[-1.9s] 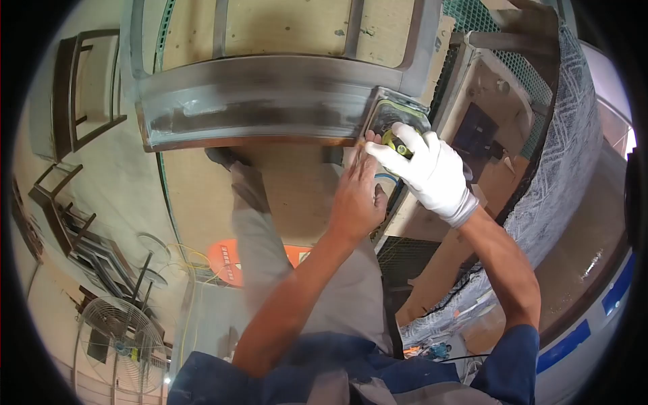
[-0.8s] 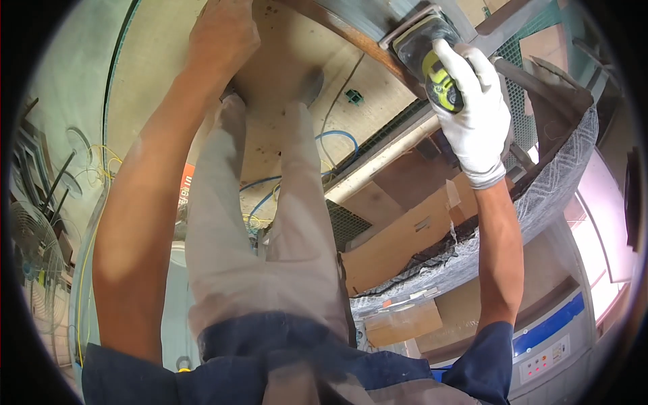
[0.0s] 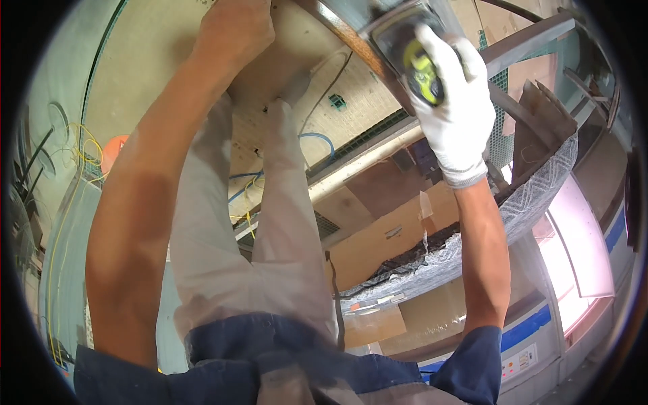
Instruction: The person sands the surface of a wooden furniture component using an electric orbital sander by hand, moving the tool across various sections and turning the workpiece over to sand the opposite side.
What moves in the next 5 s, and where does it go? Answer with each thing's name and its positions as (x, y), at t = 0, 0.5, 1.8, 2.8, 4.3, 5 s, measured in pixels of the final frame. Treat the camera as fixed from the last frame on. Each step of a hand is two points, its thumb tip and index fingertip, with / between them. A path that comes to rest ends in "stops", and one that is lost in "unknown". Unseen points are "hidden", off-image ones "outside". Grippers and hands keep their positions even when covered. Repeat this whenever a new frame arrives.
green and black electric sander: (414, 56) (439, 64) (390, 75) (368, 34) (404, 58) (402, 74)
left hand: (250, 12)/outside (290, 26)/outside (355, 98)/(393, 66) (334, 41)/(362, 5) (354, 91)/(402, 32) (367, 114)/(377, 57)
right hand: (417, 80)/(417, 35) (431, 94)/(478, 45) (376, 89)/(394, 40) (376, 29)/(382, 21) (418, 71)/(430, 46) (423, 101)/(426, 85)

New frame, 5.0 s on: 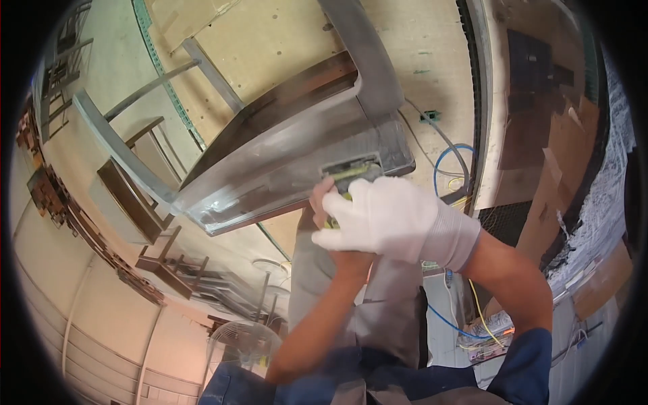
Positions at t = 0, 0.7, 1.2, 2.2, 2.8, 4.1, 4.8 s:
green and black electric sander: (347, 187) (346, 183) (289, 209) (321, 199) (246, 219) (255, 232) (242, 229)
left hand: (381, 207)/(335, 182) (379, 207)/(342, 170) (314, 228)/(286, 191) (344, 217)/(321, 183) (267, 235)/(241, 215) (284, 236)/(250, 214) (243, 222)/(221, 216)
right hand: (350, 227)/(337, 219) (356, 218)/(318, 216) (294, 241)/(261, 232) (316, 231)/(282, 219) (248, 246)/(221, 237) (272, 248)/(243, 248) (261, 229)/(233, 233)

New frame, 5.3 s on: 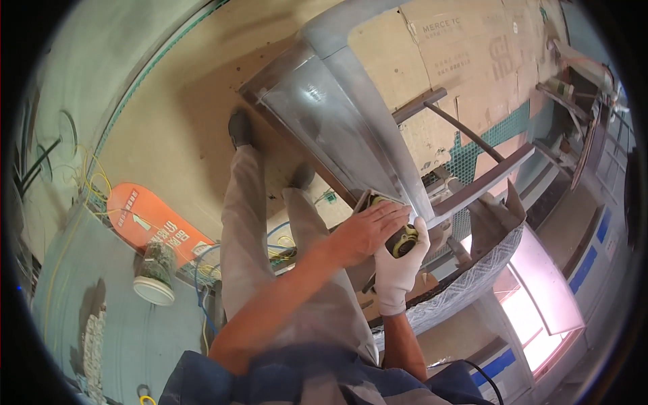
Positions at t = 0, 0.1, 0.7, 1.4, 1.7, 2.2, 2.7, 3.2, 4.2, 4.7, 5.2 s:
green and black electric sander: (393, 227) (390, 219) (342, 180) (320, 147) (327, 148) (325, 167) (342, 176) (345, 190) (289, 134) (303, 146) (374, 228)
left hand: (389, 234)/(408, 214) (387, 235)/(406, 211) (350, 204)/(366, 163) (331, 171)/(346, 121) (334, 177)/(359, 122) (331, 190)/(352, 140) (350, 199)/(368, 157) (338, 207)/(352, 179) (283, 146)/(283, 127) (291, 166)/(310, 137) (359, 226)/(393, 228)
right hand: (381, 237)/(418, 220) (374, 230)/(413, 213) (323, 198)/(357, 156) (307, 169)/(333, 115) (308, 163)/(345, 113) (311, 185)/(346, 140) (326, 194)/(356, 151) (325, 212)/(348, 172) (264, 150)/(284, 110) (268, 160)/(300, 124) (364, 219)/(396, 233)

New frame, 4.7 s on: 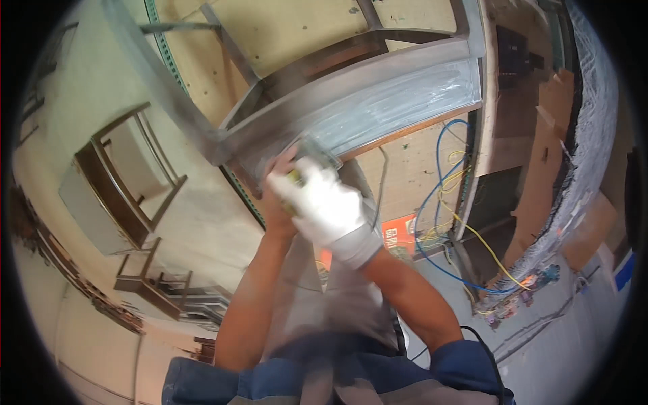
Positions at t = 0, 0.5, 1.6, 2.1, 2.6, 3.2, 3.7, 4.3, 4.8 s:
green and black electric sander: (302, 172) (414, 141) (303, 137) (341, 118) (372, 107) (398, 88) (439, 81) (382, 122) (413, 104)
left hand: (319, 182)/(300, 159) (404, 154)/(434, 114) (278, 143)/(319, 127) (306, 128)/(360, 112) (332, 114)/(388, 92) (365, 99)/(402, 74) (402, 91)/(433, 63) (352, 152)/(375, 89) (402, 139)/(381, 90)
right hand: (297, 208)/(275, 180) (394, 149)/(439, 116) (282, 144)/(340, 136) (325, 124)/(374, 122) (368, 108)/(412, 113) (390, 93)/(423, 96) (440, 96)/(472, 92) (395, 134)/(420, 104) (426, 110)/(431, 99)

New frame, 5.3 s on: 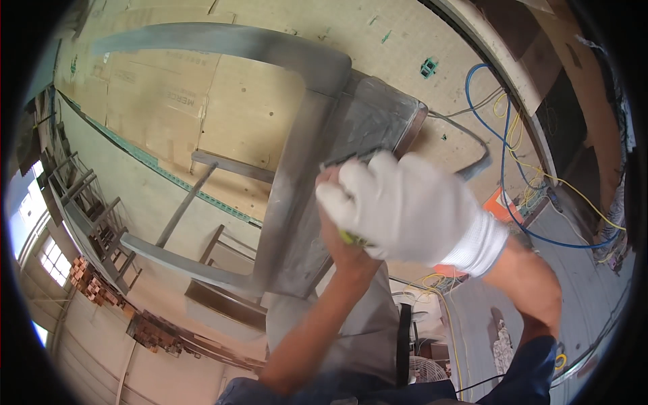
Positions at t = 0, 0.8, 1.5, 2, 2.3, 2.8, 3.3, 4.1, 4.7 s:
green and black electric sander: (354, 197) (343, 232) (372, 177) (353, 214) (313, 268) (314, 271) (319, 251) (293, 281) (295, 287)
left hand: (387, 208)/(353, 173) (364, 235)/(346, 210) (413, 198)/(376, 142) (383, 220)/(356, 180) (332, 276)/(315, 257) (326, 276)/(308, 255) (341, 252)/(320, 224) (312, 285)/(294, 263) (306, 287)/(292, 272)
right hand: (370, 213)/(347, 186) (349, 244)/(328, 220) (373, 192)/(353, 144) (356, 233)/(331, 188) (313, 286)/(305, 277) (309, 280)/(302, 271) (320, 252)/(314, 239) (294, 288)/(283, 279) (295, 296)/(290, 289)

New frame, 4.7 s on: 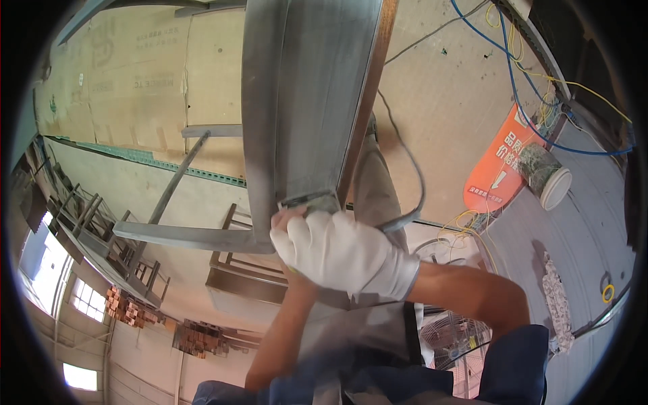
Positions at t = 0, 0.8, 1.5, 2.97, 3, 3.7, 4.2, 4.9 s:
green and black electric sander: (309, 225) (310, 172) (338, 271) (324, 226) (322, 222) (309, 245) (312, 246) (313, 249)
left hand: (325, 227)/(302, 208) (344, 184)/(296, 137) (366, 273)/(332, 241) (380, 233)/(305, 221) (380, 230)/(304, 217) (370, 250)/(311, 253) (372, 254)/(319, 253) (370, 259)/(317, 256)
right hand: (309, 233)/(299, 223) (312, 157)/(301, 138) (347, 288)/(312, 261) (347, 233)/(299, 234) (346, 229)/(297, 228) (326, 253)/(306, 269) (324, 261)/(308, 272) (336, 262)/(309, 272)

